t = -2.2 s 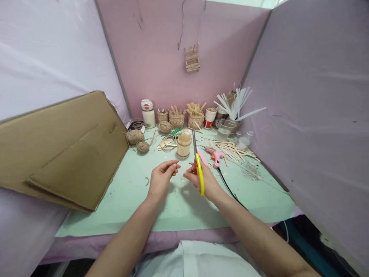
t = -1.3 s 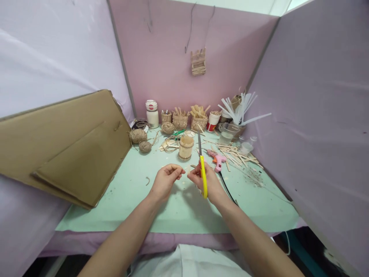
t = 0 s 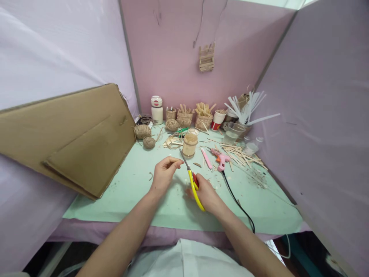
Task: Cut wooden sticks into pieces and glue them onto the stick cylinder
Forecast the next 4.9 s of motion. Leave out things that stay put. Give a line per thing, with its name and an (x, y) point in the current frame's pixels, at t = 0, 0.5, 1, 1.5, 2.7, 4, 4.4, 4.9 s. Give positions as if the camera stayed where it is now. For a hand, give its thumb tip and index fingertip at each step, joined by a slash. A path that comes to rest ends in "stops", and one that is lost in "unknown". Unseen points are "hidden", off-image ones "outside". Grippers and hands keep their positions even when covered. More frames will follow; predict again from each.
scissors with yellow and red handles: (191, 175) (215, 164) (206, 167) (210, 167) (206, 171) (209, 174) (208, 170) (216, 164)
small flat wooden stick piece: (183, 162) (193, 175) (194, 178) (194, 177) (195, 181) (191, 186) (195, 184) (193, 179)
left hand: (181, 162)/(182, 164) (194, 176)/(191, 177) (195, 178)/(192, 179) (195, 177)/(192, 178) (197, 179)/(193, 181) (191, 190)/(192, 184) (196, 185)/(194, 176) (193, 178)/(195, 178)
right hand: (188, 190)/(195, 187) (198, 173)/(208, 172) (197, 178)/(202, 174) (198, 177)/(203, 174) (198, 182)/(203, 176) (203, 187)/(209, 182) (202, 184)/(206, 180) (202, 175)/(209, 173)

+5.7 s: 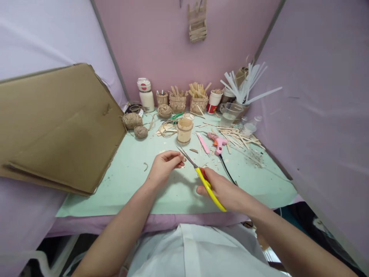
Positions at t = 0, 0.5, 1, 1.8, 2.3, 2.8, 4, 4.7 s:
scissors with yellow and red handles: (199, 173) (198, 172) (196, 172) (194, 171) (195, 170) (224, 154) (197, 173) (194, 173)
small flat wooden stick piece: (183, 158) (184, 159) (182, 159) (180, 160) (180, 160) (164, 147) (182, 156) (180, 156)
left hand: (185, 156)/(184, 156) (186, 158)/(185, 159) (185, 158)/(184, 160) (184, 157)/(182, 161) (183, 158)/(182, 161) (166, 145)/(164, 147) (185, 158)/(184, 156) (182, 159)/(181, 155)
right hand: (196, 189)/(206, 184) (194, 183)/(204, 186) (191, 184)/(202, 189) (188, 179)/(202, 186) (188, 180)/(204, 188) (219, 155)/(221, 171) (190, 181)/(196, 183) (187, 181)/(194, 185)

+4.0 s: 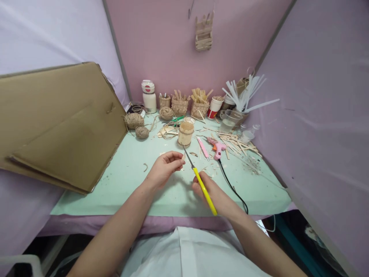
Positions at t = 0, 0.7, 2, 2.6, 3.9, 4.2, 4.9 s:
scissors with yellow and red handles: (197, 175) (194, 176) (202, 181) (208, 187) (220, 160) (218, 161) (199, 177)
small flat wooden stick piece: (183, 158) (182, 158) (186, 163) (189, 167) (201, 173) (199, 175) (189, 163)
left hand: (186, 161)/(185, 158) (184, 161)/(182, 157) (187, 164)/(187, 164) (191, 170)/(191, 169) (201, 175)/(201, 176) (200, 173)/(198, 177) (190, 163)/(190, 163)
right hand: (191, 183)/(196, 186) (188, 183)/(194, 188) (200, 189)/(207, 195) (205, 195)/(213, 204) (201, 172)/(211, 168) (202, 171)/(208, 169) (193, 188)/(203, 183)

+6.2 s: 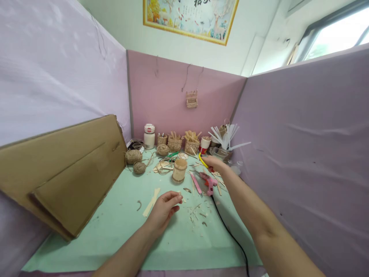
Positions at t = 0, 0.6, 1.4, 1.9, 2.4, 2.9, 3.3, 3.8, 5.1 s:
scissors with yellow and red handles: (193, 195) (195, 199) (188, 210) (189, 210) (196, 211) (201, 199) (205, 190) (203, 187) (199, 203)
small flat wooden stick piece: (180, 195) (175, 191) (178, 194) (179, 196) (183, 197) (183, 201) (187, 204) (187, 204) (181, 195)
left hand: (182, 195)/(181, 197) (176, 189)/(175, 190) (178, 193)/(179, 193) (179, 193)/(180, 194) (183, 197)/(183, 199) (184, 198)/(183, 201) (187, 202)/(187, 206) (188, 202)/(190, 207) (182, 195)/(180, 199)

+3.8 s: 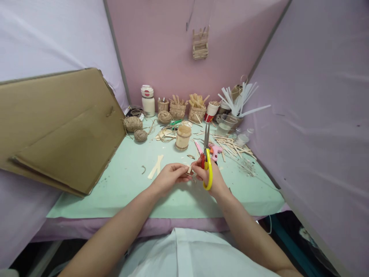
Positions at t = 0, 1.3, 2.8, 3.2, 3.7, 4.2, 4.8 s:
scissors with yellow and red handles: (207, 154) (202, 168) (193, 179) (193, 181) (193, 181) (202, 175) (239, 168)
small flat wooden stick piece: (190, 169) (183, 161) (181, 163) (181, 167) (181, 168) (177, 164) (181, 157)
left hand: (191, 168)/(192, 172) (184, 161)/(183, 165) (182, 163)/(181, 166) (182, 167)/(180, 171) (182, 168)/(179, 171) (179, 163)/(176, 166) (184, 156)/(181, 159)
right hand: (192, 166)/(198, 163) (195, 176)/(199, 180) (188, 186)/(195, 193) (188, 185)/(198, 200) (187, 184)/(201, 200) (197, 181)/(208, 194) (232, 169)/(241, 178)

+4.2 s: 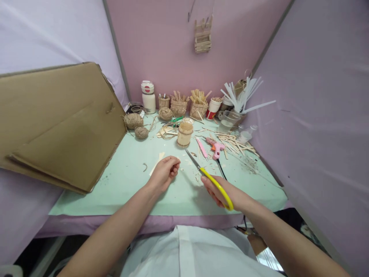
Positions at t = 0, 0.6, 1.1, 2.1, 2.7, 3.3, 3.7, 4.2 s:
scissors with yellow and red handles: (205, 172) (242, 165) (250, 146) (249, 141) (249, 177) (244, 176) (245, 175) (247, 176)
small flat wooden stick piece: (179, 162) (183, 155) (175, 152) (177, 148) (186, 157) (187, 151) (188, 147) (177, 145)
left hand: (181, 161)/(178, 164) (186, 153)/(182, 156) (177, 153)/(175, 154) (178, 147)/(175, 148) (185, 157)/(187, 157) (194, 153)/(195, 155) (189, 148)/(189, 148) (181, 146)/(178, 145)
right hand: (200, 178)/(211, 192) (234, 167)/(244, 175) (240, 150)/(240, 156) (241, 146)/(243, 151) (249, 180)/(256, 185) (247, 181)/(251, 180) (247, 181)/(253, 181) (197, 153)/(195, 157)

